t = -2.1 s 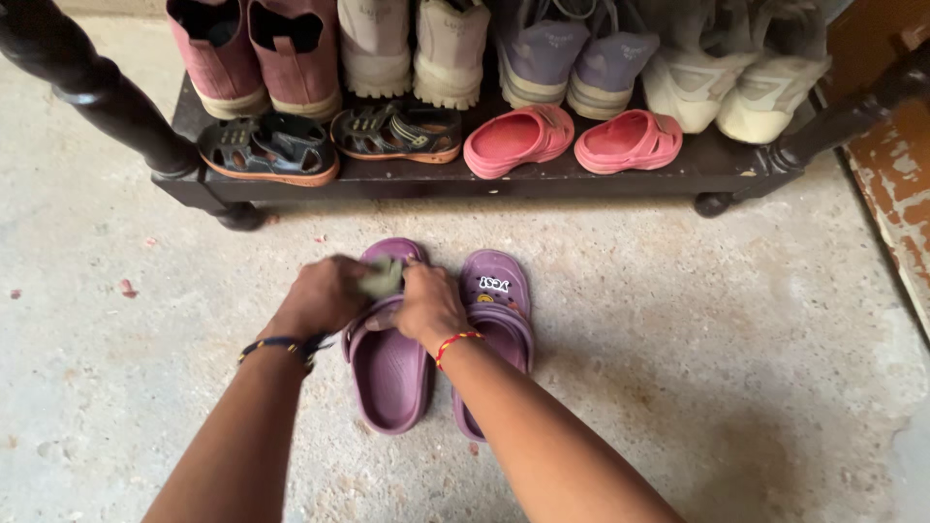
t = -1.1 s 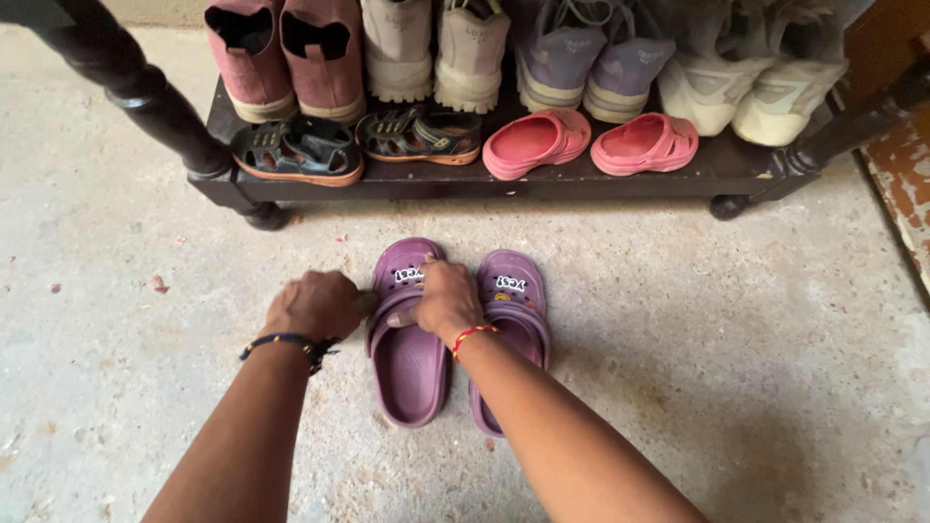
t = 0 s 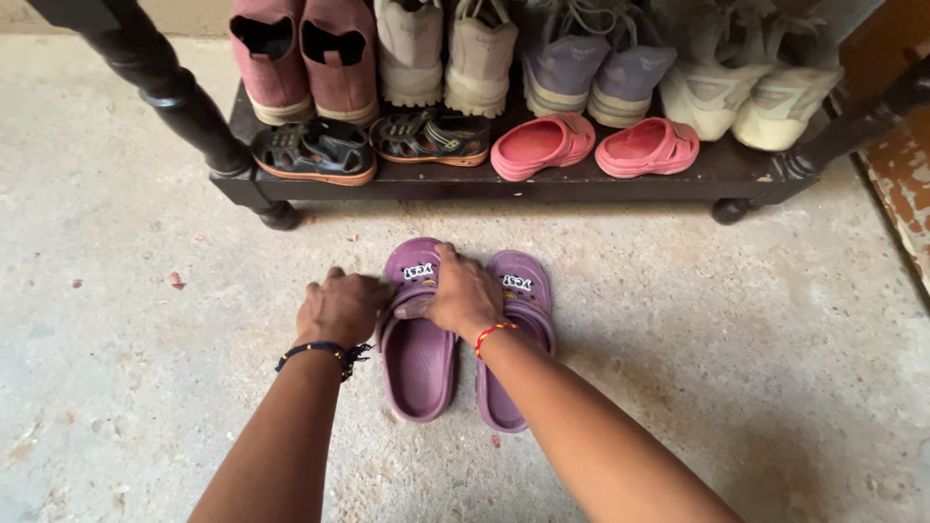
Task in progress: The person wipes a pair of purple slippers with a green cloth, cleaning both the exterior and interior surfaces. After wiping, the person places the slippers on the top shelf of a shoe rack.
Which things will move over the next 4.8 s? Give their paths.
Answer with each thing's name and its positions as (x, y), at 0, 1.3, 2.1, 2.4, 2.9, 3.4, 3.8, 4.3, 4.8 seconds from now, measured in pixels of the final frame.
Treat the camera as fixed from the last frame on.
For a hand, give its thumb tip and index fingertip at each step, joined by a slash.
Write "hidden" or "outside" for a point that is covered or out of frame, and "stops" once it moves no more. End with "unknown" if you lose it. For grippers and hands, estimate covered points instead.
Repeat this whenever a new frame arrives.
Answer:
purple clog slipper: (418, 331) (430, 333) (429, 329) (430, 329) (430, 331) (426, 328) (426, 328) (417, 327) (414, 307)
green cloth: (384, 295) (436, 261) (431, 273) (446, 268) (439, 276) (432, 269) (444, 255) (462, 300) (444, 222)
left hand: (377, 305)/(394, 288) (407, 311)/(420, 294) (409, 320)/(410, 299) (399, 315)/(403, 294) (416, 323)/(401, 301) (417, 321)/(400, 303) (417, 321)/(397, 303) (399, 306)/(386, 294) (387, 284)/(366, 259)
right hand: (405, 316)/(450, 247) (456, 277)/(428, 249) (467, 292)/(431, 280) (474, 277)/(451, 266) (464, 292)/(443, 278) (465, 294)/(431, 274) (465, 274)/(448, 254) (460, 291)/(442, 274) (452, 232)/(452, 192)

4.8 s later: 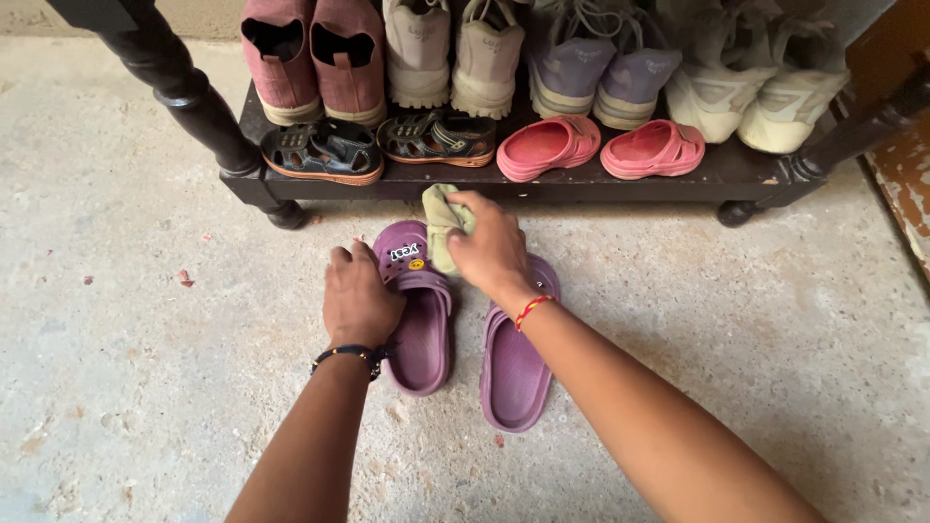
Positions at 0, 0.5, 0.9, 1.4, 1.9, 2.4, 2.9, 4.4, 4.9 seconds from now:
green cloth: (445, 224) (437, 243) (387, 279) (401, 294) (409, 314) (418, 335) (422, 316) (394, 379) (420, 317)
left hand: (388, 284)/(368, 260) (399, 249)/(393, 251) (390, 273)/(373, 234) (414, 336)/(421, 312) (414, 327)/(416, 286) (422, 337)/(408, 319) (419, 323)/(414, 313) (409, 365)/(404, 358) (423, 341)/(411, 325)
right hand: (452, 233)/(453, 194) (440, 236)/(451, 212) (422, 329)/(425, 236) (443, 341)/(419, 255) (427, 350)/(406, 249) (439, 342)/(409, 248) (434, 375)/(414, 244) (435, 320)/(406, 244) (436, 320)/(405, 242)

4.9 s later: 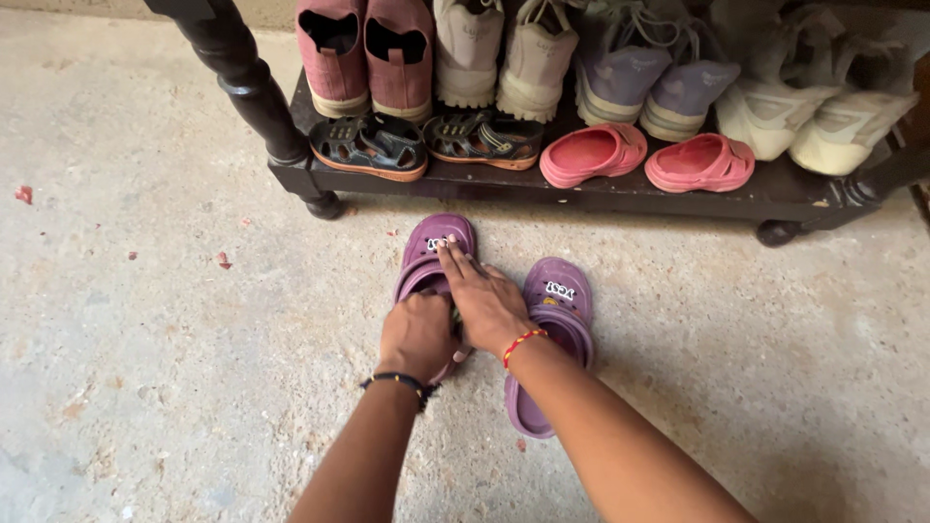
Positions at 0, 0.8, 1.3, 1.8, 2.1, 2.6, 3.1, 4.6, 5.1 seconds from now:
green cloth: (452, 315) (429, 321) (449, 319) (428, 290) (445, 292) (411, 345) (438, 260) (392, 292) (454, 272)
left hand: (454, 339)/(443, 322) (418, 294)/(416, 293) (446, 338)/(442, 319) (439, 304)/(428, 290) (446, 303)/(445, 284) (414, 318)/(422, 328) (430, 265)/(438, 246) (394, 262)/(377, 257) (449, 255)/(434, 252)
right hand: (468, 319)/(443, 239) (473, 321)/(448, 245) (474, 326)/(450, 249) (469, 346)/(449, 245) (477, 322)/(449, 244) (465, 342)/(450, 242) (462, 352)/(461, 254) (451, 357)/(451, 245) (486, 262)/(462, 246)

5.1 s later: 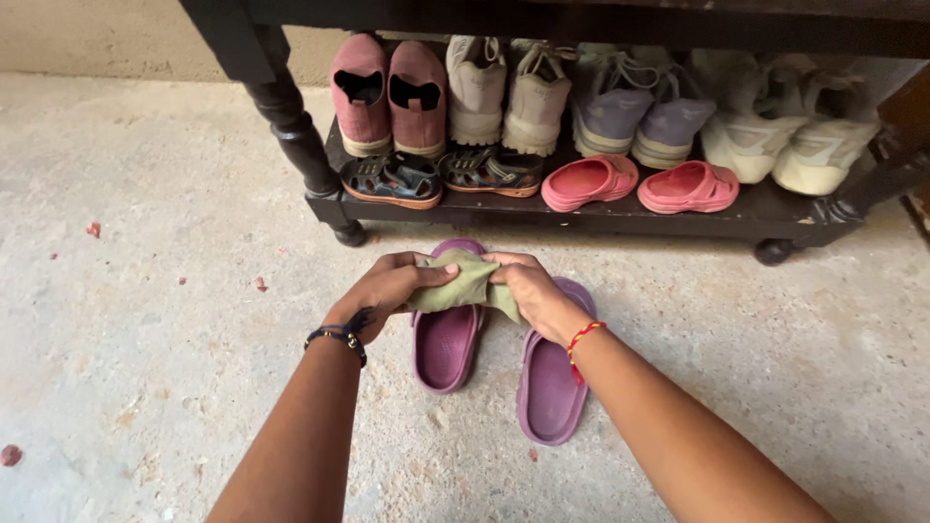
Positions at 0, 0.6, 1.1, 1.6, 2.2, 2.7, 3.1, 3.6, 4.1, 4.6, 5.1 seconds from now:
purple clog slipper: (557, 362) (557, 362) (557, 362) (558, 356) (554, 330) (556, 343) (554, 347) (555, 343) (558, 339) (560, 344) (560, 310)
green cloth: (462, 285) (509, 281) (537, 303) (541, 287) (531, 263) (523, 246) (544, 273) (545, 240) (529, 247) (516, 255) (530, 247)
left hand: (456, 268)/(444, 267) (501, 266)/(478, 262) (548, 289)/(533, 263) (538, 303)/(532, 265) (528, 287)/(521, 245) (523, 269)/(516, 230) (535, 295)/(545, 287) (544, 264)/(556, 239) (527, 276)/(532, 250) (525, 280)/(524, 271) (526, 273)/(528, 241)
right hand: (490, 276)/(469, 262) (526, 259)/(519, 251) (557, 266)/(545, 271) (554, 353)/(565, 300) (557, 330)/(560, 293) (574, 327)/(557, 302) (567, 329)/(558, 328) (566, 328)/(552, 303) (566, 327)/(574, 287) (565, 331)/(586, 284) (560, 305)/(565, 272)

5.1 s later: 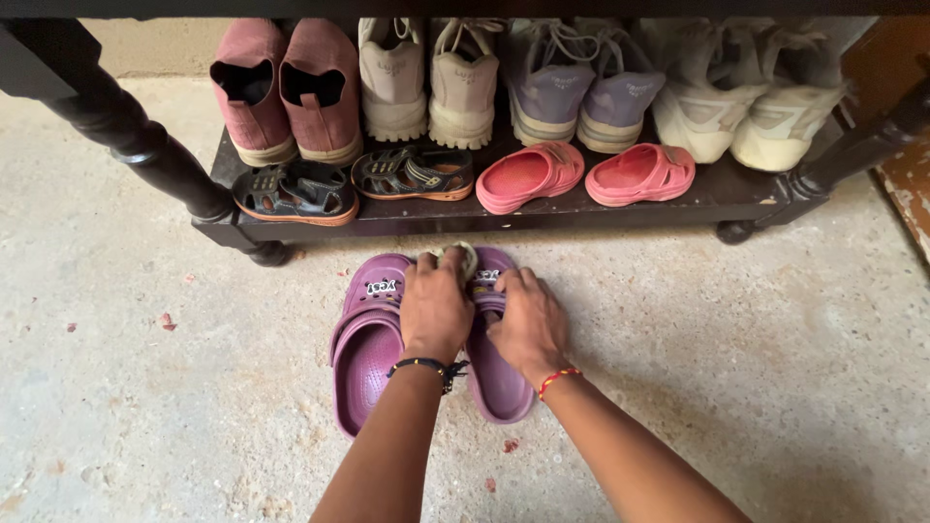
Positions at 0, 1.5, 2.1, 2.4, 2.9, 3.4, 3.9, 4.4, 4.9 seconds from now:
green cloth: (461, 261) (455, 277) (453, 255) (523, 290) (495, 246) (498, 260) (517, 279) (509, 258) (517, 299)
left hand: (458, 293)/(458, 255) (457, 303)/(459, 275) (465, 299)/(468, 275) (504, 306)/(525, 292) (484, 277)/(491, 254) (494, 267)/(474, 242) (506, 286)/(489, 256) (494, 347)/(453, 283) (496, 342)/(445, 282)
right hand: (499, 326)/(502, 288) (510, 347)/(501, 308) (518, 333)/(505, 315) (509, 343)/(502, 340) (506, 345)/(498, 332) (504, 340)/(510, 319) (502, 280)/(512, 245) (512, 285)/(524, 252) (521, 313)/(513, 280)

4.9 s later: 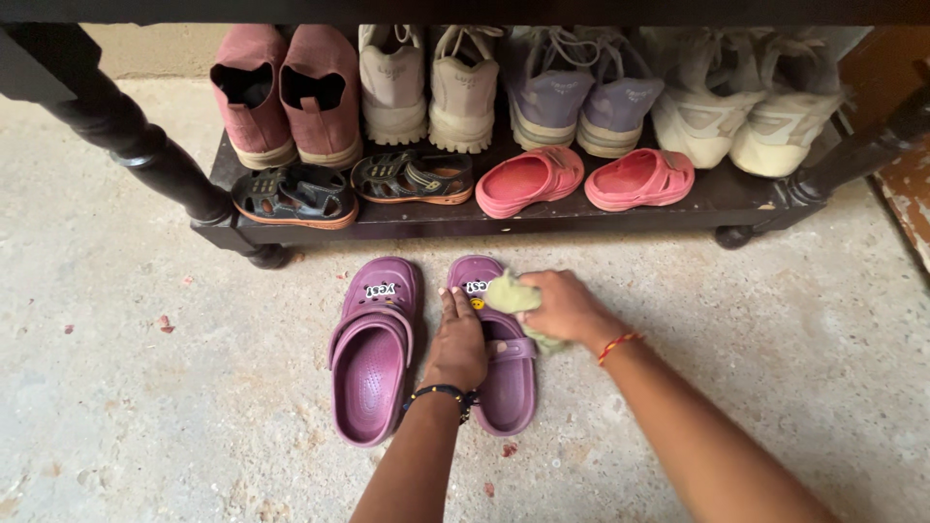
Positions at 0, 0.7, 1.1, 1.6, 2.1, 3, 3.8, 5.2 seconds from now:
green cloth: (522, 304) (525, 284) (532, 308) (530, 296) (522, 299) (525, 256) (483, 251) (490, 284)
right hand: (526, 318)/(518, 285) (542, 311)/(537, 276) (531, 317)/(530, 295) (520, 293)/(526, 291) (511, 309)/(521, 291) (551, 278)/(531, 253) (494, 268)/(495, 244) (506, 294)/(489, 280)

